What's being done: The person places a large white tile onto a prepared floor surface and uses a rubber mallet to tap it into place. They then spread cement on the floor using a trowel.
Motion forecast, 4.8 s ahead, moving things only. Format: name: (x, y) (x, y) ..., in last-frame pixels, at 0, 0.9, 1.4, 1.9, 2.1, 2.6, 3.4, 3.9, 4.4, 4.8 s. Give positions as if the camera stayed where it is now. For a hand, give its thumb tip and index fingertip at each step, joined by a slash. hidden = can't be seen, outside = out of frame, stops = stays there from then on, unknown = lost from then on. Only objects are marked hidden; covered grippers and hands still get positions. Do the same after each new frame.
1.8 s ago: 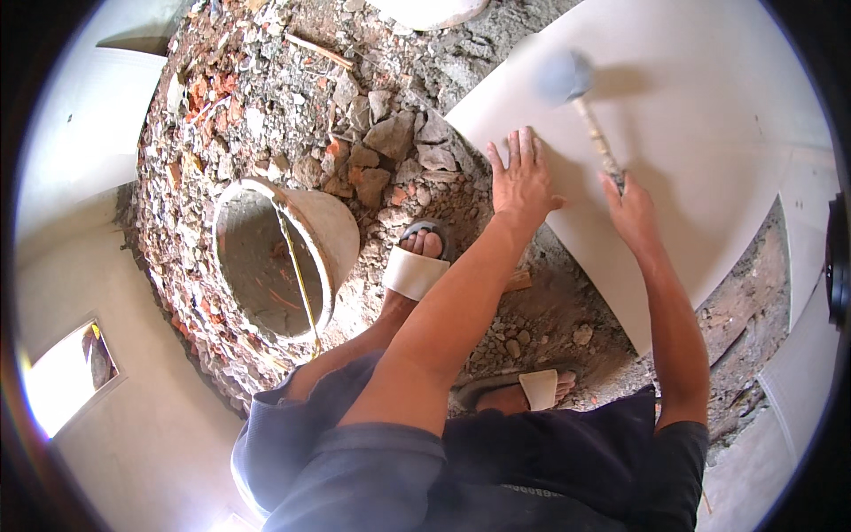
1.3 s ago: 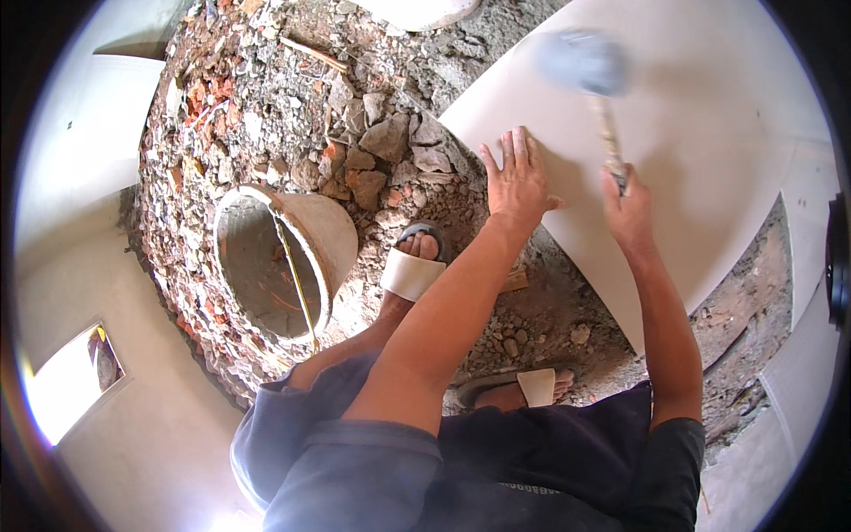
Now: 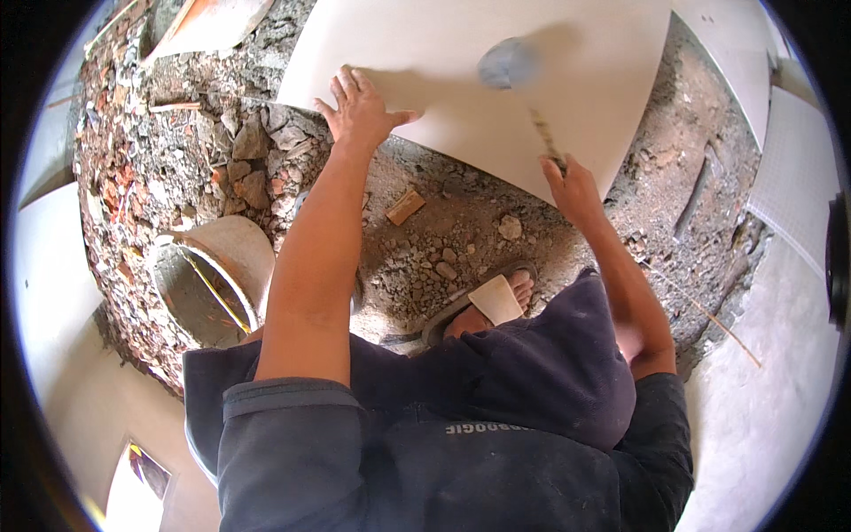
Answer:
rubber mallet with wooden handle: (520, 84) (585, 169) (586, 190) (585, 164) (496, 237) (442, 267) (441, 259) stops
metal trowel with wooden handle: hidden (620, 334) (620, 334) (620, 334) (620, 334) (620, 334) (620, 334) (620, 334) (601, 349) (529, 219)
left hand: (415, 118)/(353, 71) (490, 143)/(462, 72) (488, 141)/(458, 69) (483, 144)/(455, 71) (480, 143)/(456, 71) outside (250, 318)/(249, 316) (224, 252)/(206, 237) (116, 199)/(102, 185) (274, 81)/(272, 67)
right hand: (551, 155)/(564, 160) (564, 235)/(572, 239) (554, 250)/(559, 256) (549, 231)/(554, 238) (505, 295)/(514, 293) (494, 302)/(506, 281) (539, 187)/(561, 188) (549, 340)/(561, 343) (556, 383)/(565, 383) (555, 299)/(570, 289)

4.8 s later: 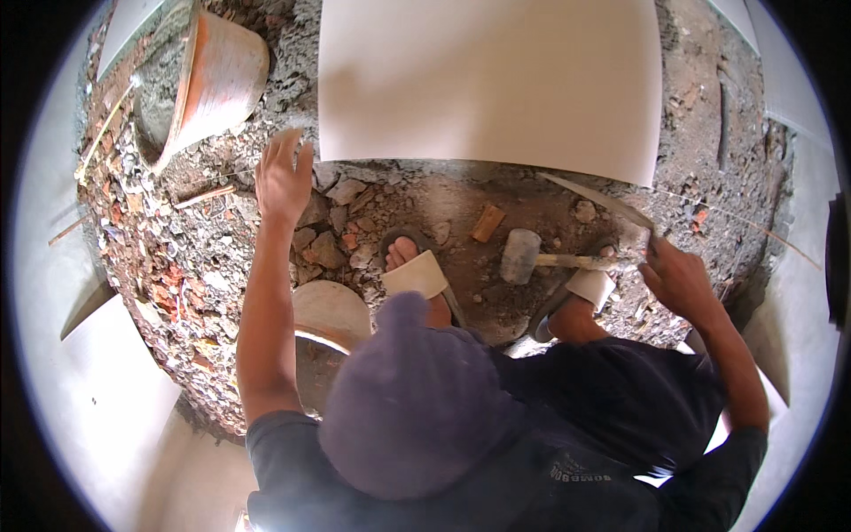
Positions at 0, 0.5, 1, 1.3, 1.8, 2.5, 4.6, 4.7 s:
metal trowel with wooden handle: (617, 209) (447, 184) (708, 242) (639, 219) (655, 228) (718, 46) outside outside
left hand: (310, 141)/(300, 128) (330, 105)/(322, 84) (320, 105)/(309, 87) (313, 104)/(302, 87) (354, 88)/(343, 55) (579, 58)/(551, 5) (462, 70)/(413, 17) (466, 68)/(420, 13)
right hand: (645, 267)/(654, 254) (514, 238)/(523, 218) (717, 288)/(727, 278) (638, 265)/(645, 261) (616, 277)/(623, 272) (720, 90)/(718, 93) (614, 23)/(614, 5) outside

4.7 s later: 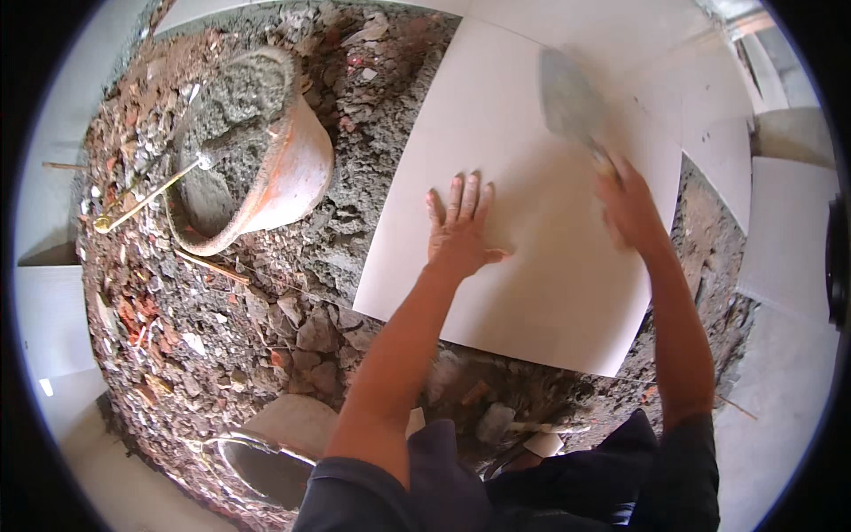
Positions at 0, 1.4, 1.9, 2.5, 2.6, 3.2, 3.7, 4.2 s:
metal trowel with wooden handle: (578, 110) (344, 230) (378, 261) (417, 221) (381, 237) (86, 246) hidden hidden
left hand: (503, 255)/(484, 186) (480, 348)/(480, 307) unknown
right hand: (596, 181)/(603, 150) (344, 304)/(358, 261) (365, 323)/(387, 287) (460, 326)/(470, 261) (469, 334)/(477, 248) (120, 298)/(103, 117) (174, 120)/(188, 75) (560, 424)/(569, 406)

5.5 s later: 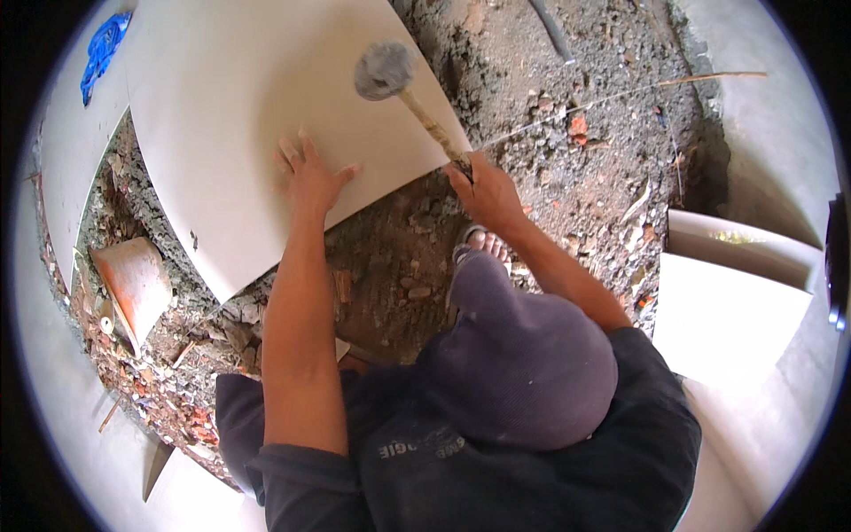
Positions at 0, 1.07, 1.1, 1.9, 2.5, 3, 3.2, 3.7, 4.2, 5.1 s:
rubber mallet with wooden handle: (400, 90) (454, 115) (423, 120) outside outside outside outside outside outside (199, 31)
left hand: (356, 169)/(301, 132) (360, 174)/(305, 130) (360, 173)/(305, 129) (342, 123)/(298, 78) (332, 104)/(292, 61) (326, 96)/(287, 51) unknown
right hand: (446, 172)/(463, 164) (470, 177)/(484, 169) (470, 174)/(483, 164) (412, 40)/(428, 38) (340, 9)/(365, 7) outside (296, 11)/(324, 10) (314, 10)/(344, 11) outside (247, 39)/(274, 37)

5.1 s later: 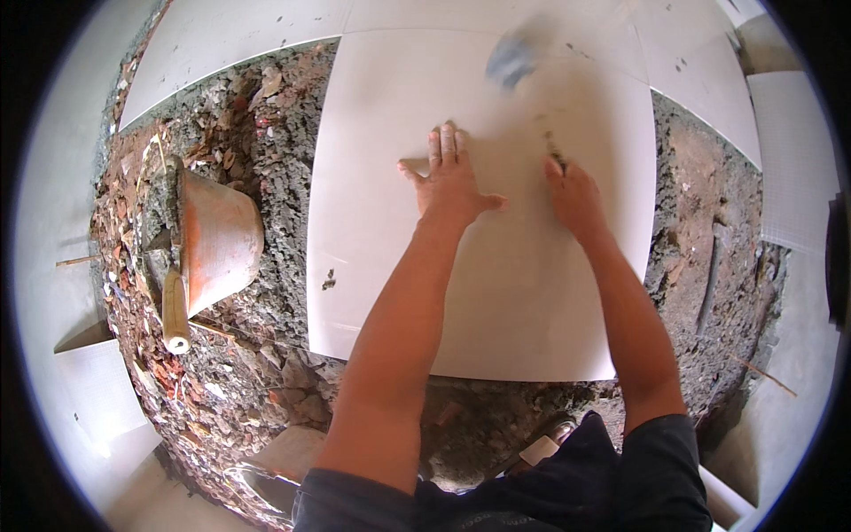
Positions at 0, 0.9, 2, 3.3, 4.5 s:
rubber mallet with wooden handle: (524, 80) (549, 45) (659, 145) (703, 171) (662, 144)
right hand: (555, 148)/(567, 166) (565, 162)/(577, 179) (633, 266)/(635, 272) (650, 235)/(648, 243) (631, 228)/(631, 235)

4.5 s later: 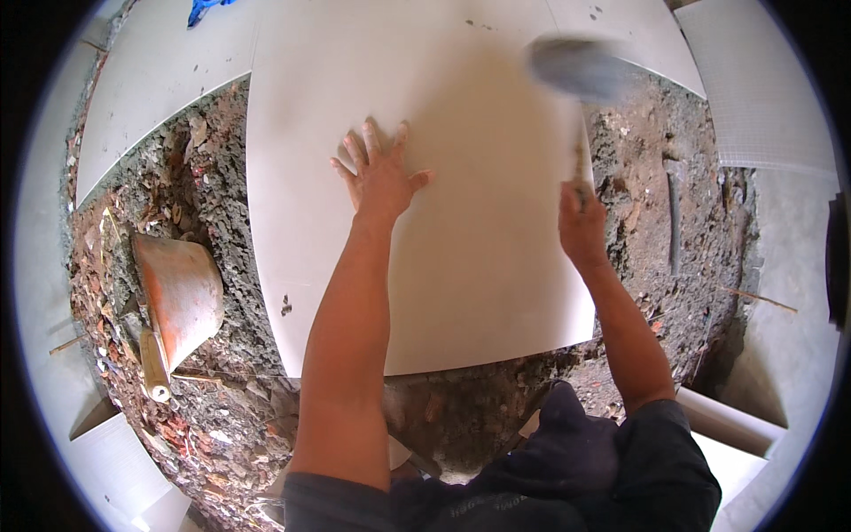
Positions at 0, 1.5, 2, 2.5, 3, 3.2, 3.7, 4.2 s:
rubber mallet with wooden handle: (580, 93) (578, 86) (573, 106) (493, 89) (350, 190) (357, 100) (265, 164) (320, 203)
left hand: (428, 176)/(401, 127) (421, 178)/(395, 127) (437, 178)/(398, 135) (419, 300)/(345, 278) unknown
right hand: (565, 185)/(569, 192) (564, 172)/(572, 188) (593, 215)/(589, 207) (531, 205)/(541, 192) (427, 223)/(441, 203) (405, 233)/(421, 216) (370, 252)/(388, 237) (405, 254)/(427, 235)

